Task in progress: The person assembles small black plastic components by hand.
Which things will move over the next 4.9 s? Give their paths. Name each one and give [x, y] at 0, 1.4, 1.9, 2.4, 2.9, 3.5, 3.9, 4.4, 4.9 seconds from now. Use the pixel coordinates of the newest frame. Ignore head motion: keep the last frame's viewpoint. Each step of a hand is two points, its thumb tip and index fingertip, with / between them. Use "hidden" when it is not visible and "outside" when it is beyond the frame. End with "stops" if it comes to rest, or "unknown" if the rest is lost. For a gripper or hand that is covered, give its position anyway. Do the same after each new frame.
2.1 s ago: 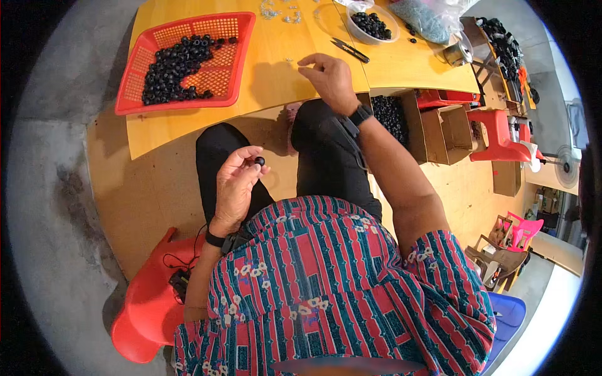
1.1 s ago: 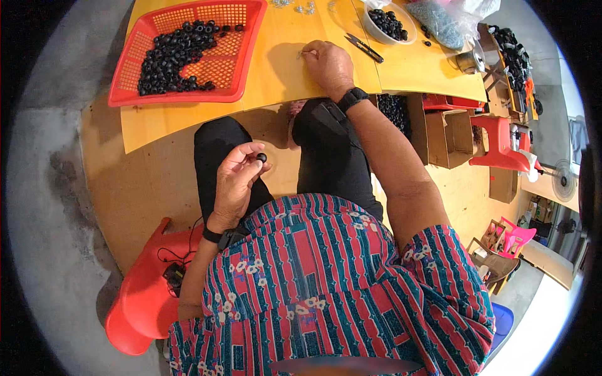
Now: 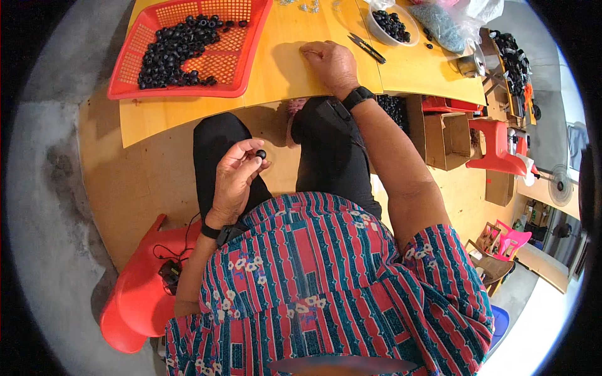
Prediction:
black plastic cord-lock housing: [261, 154] [256, 142] [260, 140] [261, 142] [262, 137] [268, 133] [266, 131] [264, 134] [264, 136]
left hand: [258, 159]/[261, 144] [255, 147]/[254, 127] [257, 145]/[256, 124] [259, 147]/[259, 127] [261, 141]/[260, 120] [267, 138]/[268, 118] [265, 136]/[265, 115] [264, 139]/[264, 118] [264, 142]/[264, 120]
right hand: [307, 53]/[306, 51] [309, 65]/[313, 63] [310, 66]/[315, 61] [311, 70]/[312, 68] [311, 63]/[315, 60] [308, 63]/[311, 62] [313, 59]/[317, 58] [313, 67]/[316, 59] [309, 55]/[313, 54]

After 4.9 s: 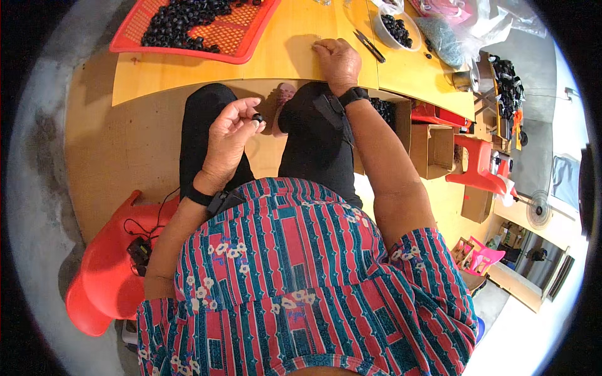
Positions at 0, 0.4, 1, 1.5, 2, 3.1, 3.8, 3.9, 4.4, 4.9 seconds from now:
right hand: [314, 46]/[318, 46] [315, 47]/[321, 45] [304, 59]/[306, 57] [302, 71]/[300, 67] [303, 76]/[301, 69] [273, 116]/[276, 117] [275, 107]/[277, 111] [275, 107]/[276, 112] [272, 110]/[274, 108] [283, 107]/[277, 111]

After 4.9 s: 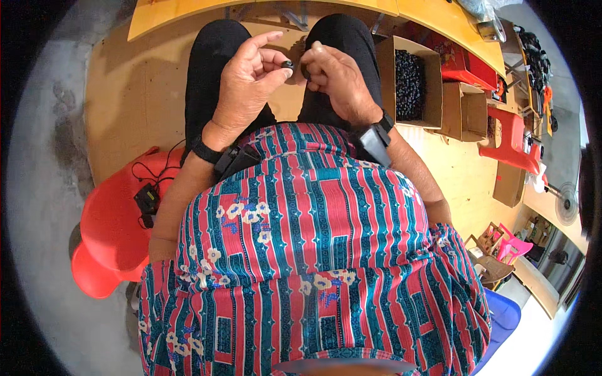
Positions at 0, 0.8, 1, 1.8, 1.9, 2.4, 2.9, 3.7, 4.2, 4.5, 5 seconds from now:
small black plastic plunger: hidden [313, 63] [308, 67] [308, 66] [306, 66] [305, 66] [304, 66] [306, 66] [303, 69] stops
left hand: [287, 73]/[283, 37] [282, 76]/[275, 41] [280, 77]/[275, 43] [285, 76]/[283, 42] [285, 76]/[284, 43] [290, 77]/[287, 45] [289, 78]/[287, 45] [289, 78]/[289, 47] stops
right hand: [309, 58]/[303, 64] [321, 61]/[307, 58] [314, 69]/[306, 61] [314, 70]/[307, 60] [313, 69]/[305, 59] [315, 67]/[303, 59] [313, 68]/[304, 59] [316, 64]/[306, 59] [312, 68]/[303, 61] stops

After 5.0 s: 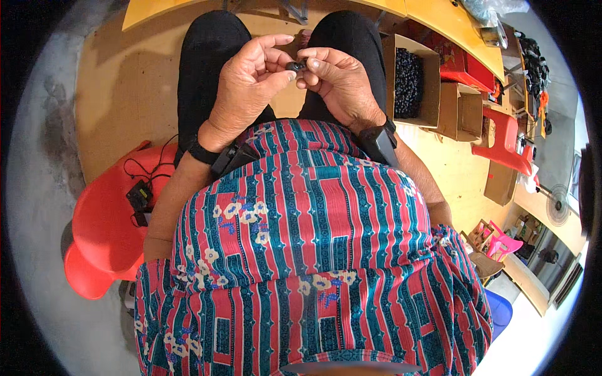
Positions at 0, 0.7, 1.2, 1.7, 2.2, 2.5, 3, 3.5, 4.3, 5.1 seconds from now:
small black plastic plunger: [303, 64] [302, 64] [301, 65] [301, 65] [298, 66] [298, 66] [297, 68] [299, 67] [298, 69] [299, 76]
left hand: [290, 74]/[291, 42] [290, 75]/[291, 42] [291, 75]/[292, 43] [290, 74]/[290, 43] [290, 75]/[290, 43] [289, 74]/[290, 45] [288, 74]/[291, 46] [289, 74]/[293, 45] [290, 75]/[295, 48] [292, 84]/[296, 55]
right hand: [311, 61]/[301, 56] [309, 63]/[300, 56] [309, 63]/[299, 58] [310, 62]/[301, 56] [304, 67]/[301, 59] [303, 68]/[300, 61] [305, 64]/[297, 60] [308, 63]/[298, 67] [307, 64]/[302, 82] [306, 68]/[296, 88]

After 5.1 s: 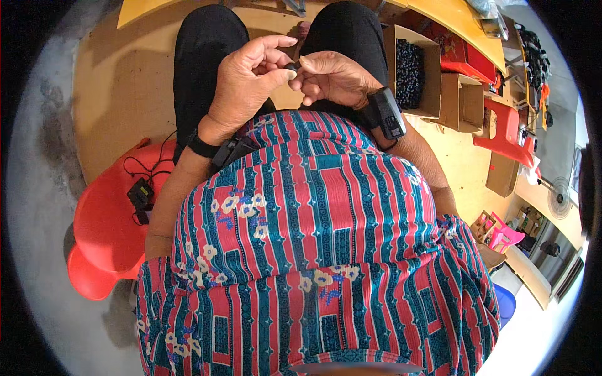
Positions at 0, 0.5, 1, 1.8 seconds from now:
right hand: [305, 57]/[295, 77] [303, 57]/[293, 75] [301, 60]/[286, 73] [290, 75]/[283, 61]

